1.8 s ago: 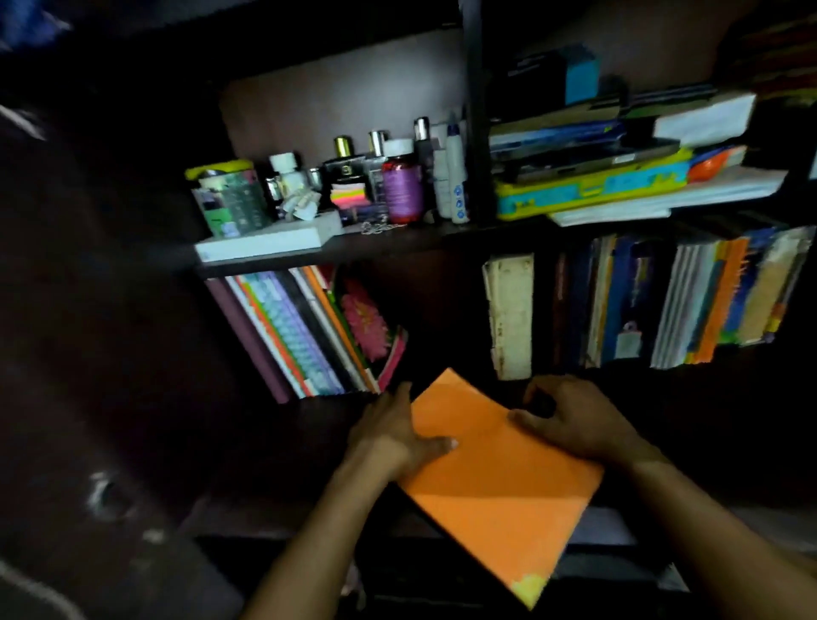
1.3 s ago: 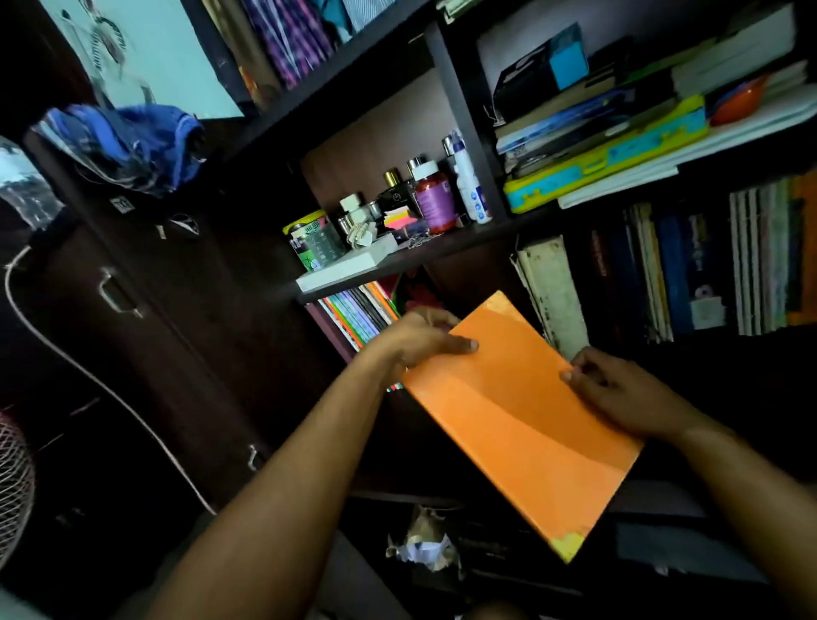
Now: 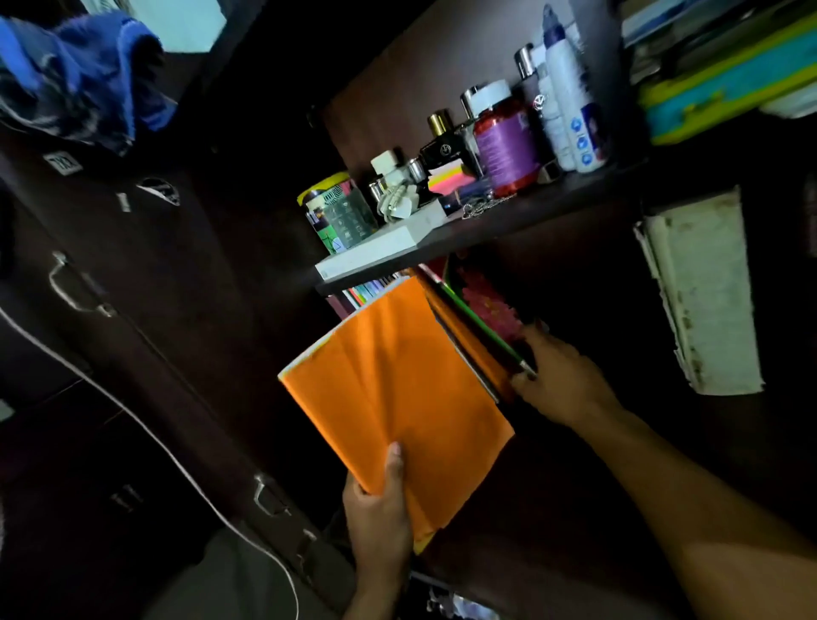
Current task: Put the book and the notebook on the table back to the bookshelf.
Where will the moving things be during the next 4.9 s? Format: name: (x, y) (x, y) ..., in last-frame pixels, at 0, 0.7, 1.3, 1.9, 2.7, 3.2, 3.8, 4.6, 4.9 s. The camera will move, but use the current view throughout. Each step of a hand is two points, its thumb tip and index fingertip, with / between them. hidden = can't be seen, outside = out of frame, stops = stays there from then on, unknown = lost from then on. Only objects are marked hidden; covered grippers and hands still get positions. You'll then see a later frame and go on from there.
plain orange paper-covered book: (398, 399) (456, 346) (454, 327) (457, 327) (456, 337) stops
orange Papergrid notebook: hidden hidden hidden hidden hidden hidden hidden (560, 605) (596, 549)
blue Papergrid notebook: hidden hidden hidden hidden hidden hidden hidden (371, 590) (432, 584)
bunch of notebooks with pink flower cover: (485, 313) (503, 316) (489, 312) (494, 321) stops
left hand: (396, 438)/(385, 438) (461, 348)/(449, 334) (499, 391)/(483, 368) (510, 401)/(484, 391) unknown
right hand: (514, 376)/(518, 336) (514, 362)/(530, 334) (504, 392)/(503, 340) (560, 446)/(543, 389) unknown

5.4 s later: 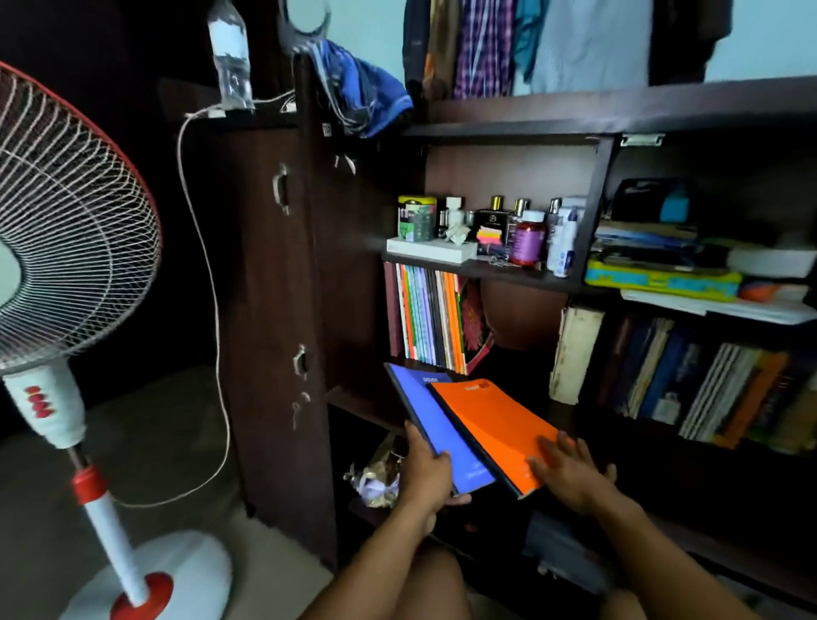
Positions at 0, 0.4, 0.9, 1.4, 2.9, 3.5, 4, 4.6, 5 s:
plain orange paper-covered book: (453, 322) (453, 322) (453, 322) (453, 322) (457, 312) (464, 314) (460, 311) (479, 302) (494, 308)
orange Papergrid notebook: (502, 428) (506, 430) (479, 419) (486, 406) stops
blue Papergrid notebook: (434, 428) (407, 403) (373, 338) (385, 312) (407, 329) (413, 332) (414, 332) (416, 330) (430, 337)
bunch of notebooks with pink flower cover: (474, 322) (474, 322) (474, 322) (474, 322) (471, 316) (476, 315) (472, 315) (486, 305) (501, 309)
left hand: (443, 452)/(421, 413) (394, 441)/(379, 402) (375, 400)/(346, 370) (389, 360)/(365, 346) (408, 361)/(393, 347) (410, 362)/(401, 352) (413, 365)/(402, 352) (414, 369)/(404, 356) (427, 372)/(414, 360)
right hand: (528, 455)/(539, 433) (515, 466)/(546, 434) (502, 450)/(517, 415) (497, 436)/(504, 404) (449, 351)/(482, 316) (455, 345)/(489, 323) (447, 339)/(483, 321) (454, 335)/(491, 305) (470, 343)/(506, 314)

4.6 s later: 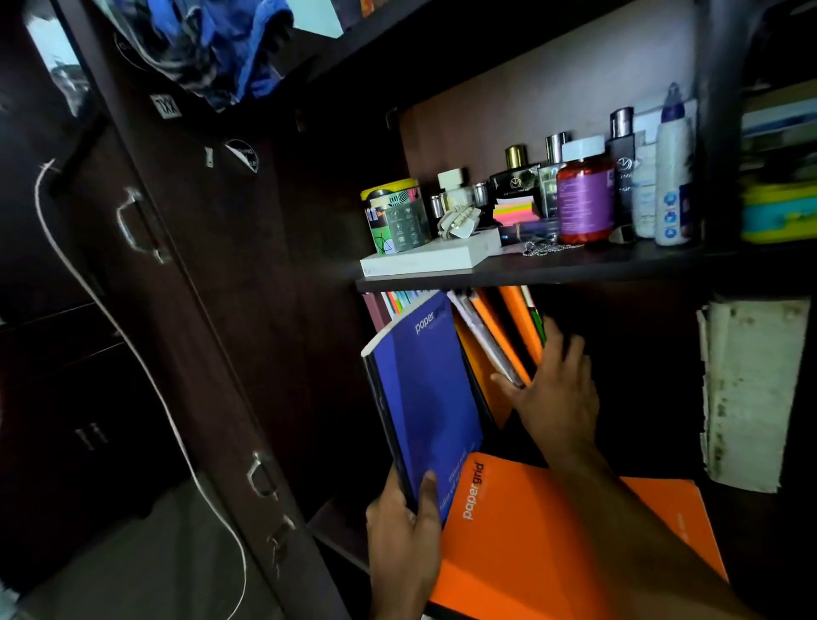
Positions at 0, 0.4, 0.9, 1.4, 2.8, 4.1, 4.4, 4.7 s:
plain orange paper-covered book: (521, 326) (549, 331) (556, 333) (555, 336) (508, 353) hidden (523, 370) (520, 366)
orange Papergrid notebook: (555, 543) (555, 543) (555, 543) (555, 543) (620, 566) (508, 387) (369, 443) (475, 418)
blue Papergrid notebook: (424, 394) (453, 399) (472, 399) (526, 361) (539, 386) stops
bunch of notebooks with pink flower cover: (536, 326) (564, 328) (571, 330) (570, 330) (534, 352) hidden (547, 365) (550, 360)
left hand: (429, 467)/(413, 441) (451, 473)/(431, 447) (451, 470)/(435, 449) (500, 429)/(472, 405) (561, 498)/(527, 462) (447, 429)/(419, 411) (367, 500)/(305, 492) (455, 473)/(410, 437)
right hand: (495, 384)/(546, 323) (523, 394)/(575, 333) (532, 388)/(585, 342) (532, 384)/(583, 340) (522, 422)/(550, 391) (558, 416)/(558, 382) (547, 460)/(564, 380) (546, 460)/(559, 383)

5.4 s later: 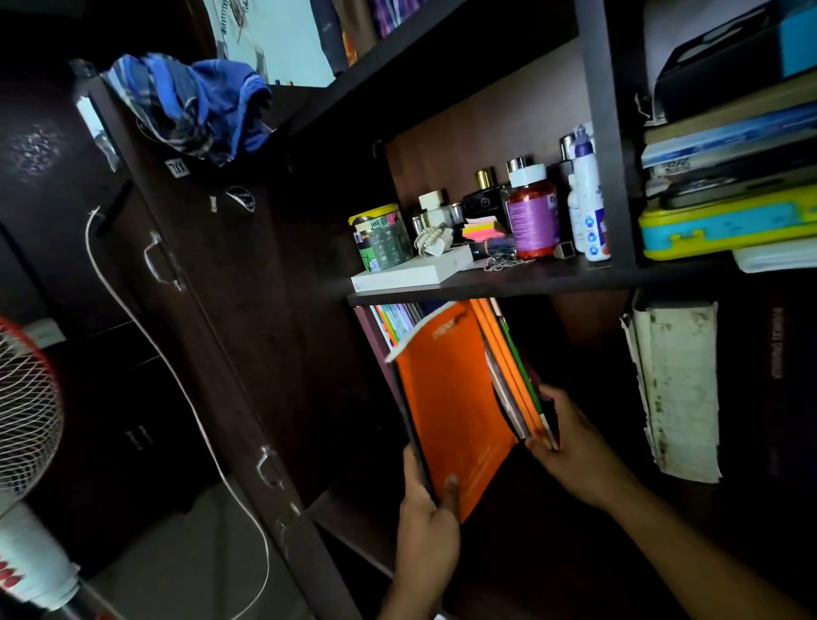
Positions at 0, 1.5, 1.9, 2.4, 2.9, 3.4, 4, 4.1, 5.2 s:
plain orange paper-covered book: (508, 363) (490, 370) (489, 370) (534, 372) (561, 373) (572, 373) (504, 386) (507, 384) (473, 343)
orange Papergrid notebook: (453, 403) (444, 413) (398, 417) (410, 403) (430, 403) (451, 361) (418, 347) (415, 343) (417, 354)
bunch of notebooks with pink flower cover: (527, 363) (515, 367) (516, 367) (550, 371) (578, 372) (588, 372) (518, 374) (520, 370) (494, 348)
left hand: (456, 461)/(418, 424) (449, 466)/(417, 424) (413, 476)/(369, 447) (431, 478)/(388, 445) (447, 474)/(413, 428) (474, 408)/(450, 379) (456, 395)/(441, 397) (460, 399)/(448, 387) (501, 390)/(463, 353)
right hand: (525, 439)/(534, 384) (522, 444)/(531, 389) (482, 463)/(462, 419) (463, 426)/(489, 358) (476, 416)/(502, 359) (478, 412)/(500, 364) (554, 467)/(560, 376) (551, 465)/(561, 384) (479, 436)/(506, 355)

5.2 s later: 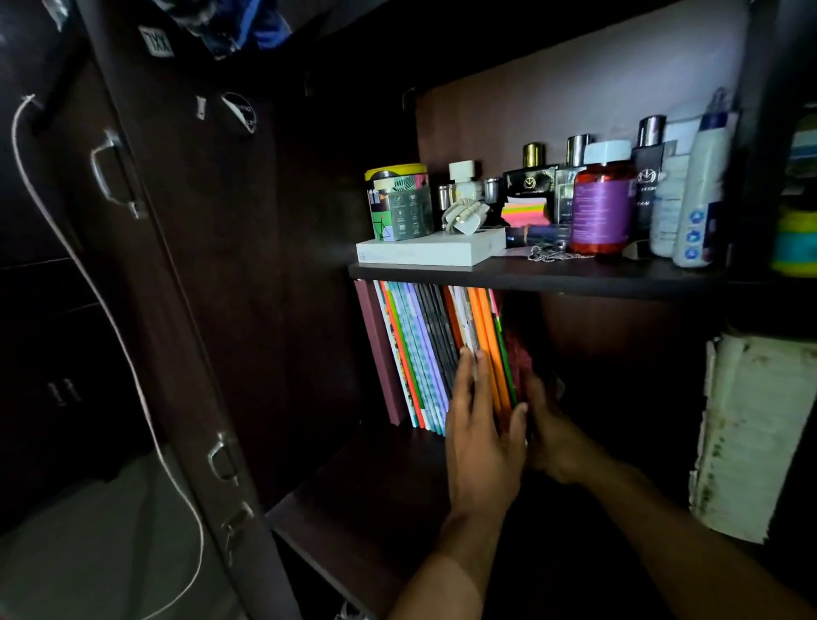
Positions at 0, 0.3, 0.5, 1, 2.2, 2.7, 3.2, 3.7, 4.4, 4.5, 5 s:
plain orange paper-covered book: (492, 343) (488, 348) (484, 361) (478, 362) (474, 347) (469, 316) (474, 360) stops
left hand: (522, 402)/(483, 353) (504, 392)/(417, 362) (432, 381)/(385, 375) (382, 397)/(371, 357) (500, 393)/(433, 337) (508, 394)/(457, 331) (430, 362)/(391, 337) (478, 390)/(396, 343) (464, 376)/(389, 338) (472, 382)/(395, 337) (483, 403)/(400, 339)
right hand: (486, 451)/(521, 361) (483, 445)/(526, 361) (473, 450)/(521, 368) (481, 443)/(508, 368) (475, 429)/(499, 370) (477, 436)/(500, 363) (474, 440)/(511, 360) (472, 431)/(506, 364) (470, 430)/(503, 369) (469, 431)/(499, 370) (472, 441)/(505, 363)

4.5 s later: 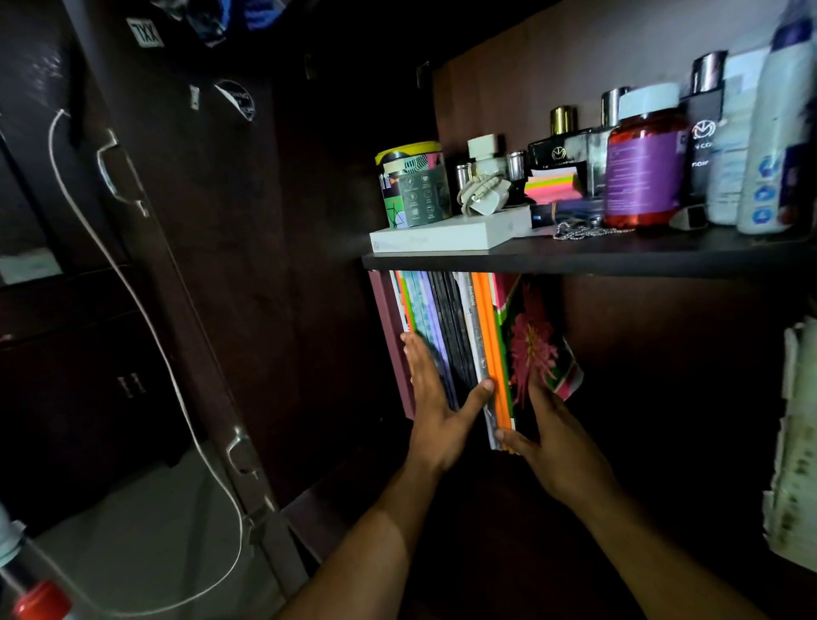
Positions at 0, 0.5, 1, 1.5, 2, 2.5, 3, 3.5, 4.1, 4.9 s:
plain orange paper-covered book: (495, 350) (495, 347) (497, 349) (493, 357) (478, 485) hidden hidden hidden hidden hidden
bunch of notebooks with pink flower cover: (532, 343) (532, 345) (534, 346) (532, 350) (561, 497) hidden hidden hidden hidden hidden
left hand: (493, 378)/(411, 331) (508, 401)/(418, 333) (492, 405)/(417, 333) (499, 412)/(416, 358) unknown
right hand: (495, 432)/(528, 365) (498, 442)/(535, 358) (493, 441)/(536, 358) (495, 464)/(542, 380) unknown

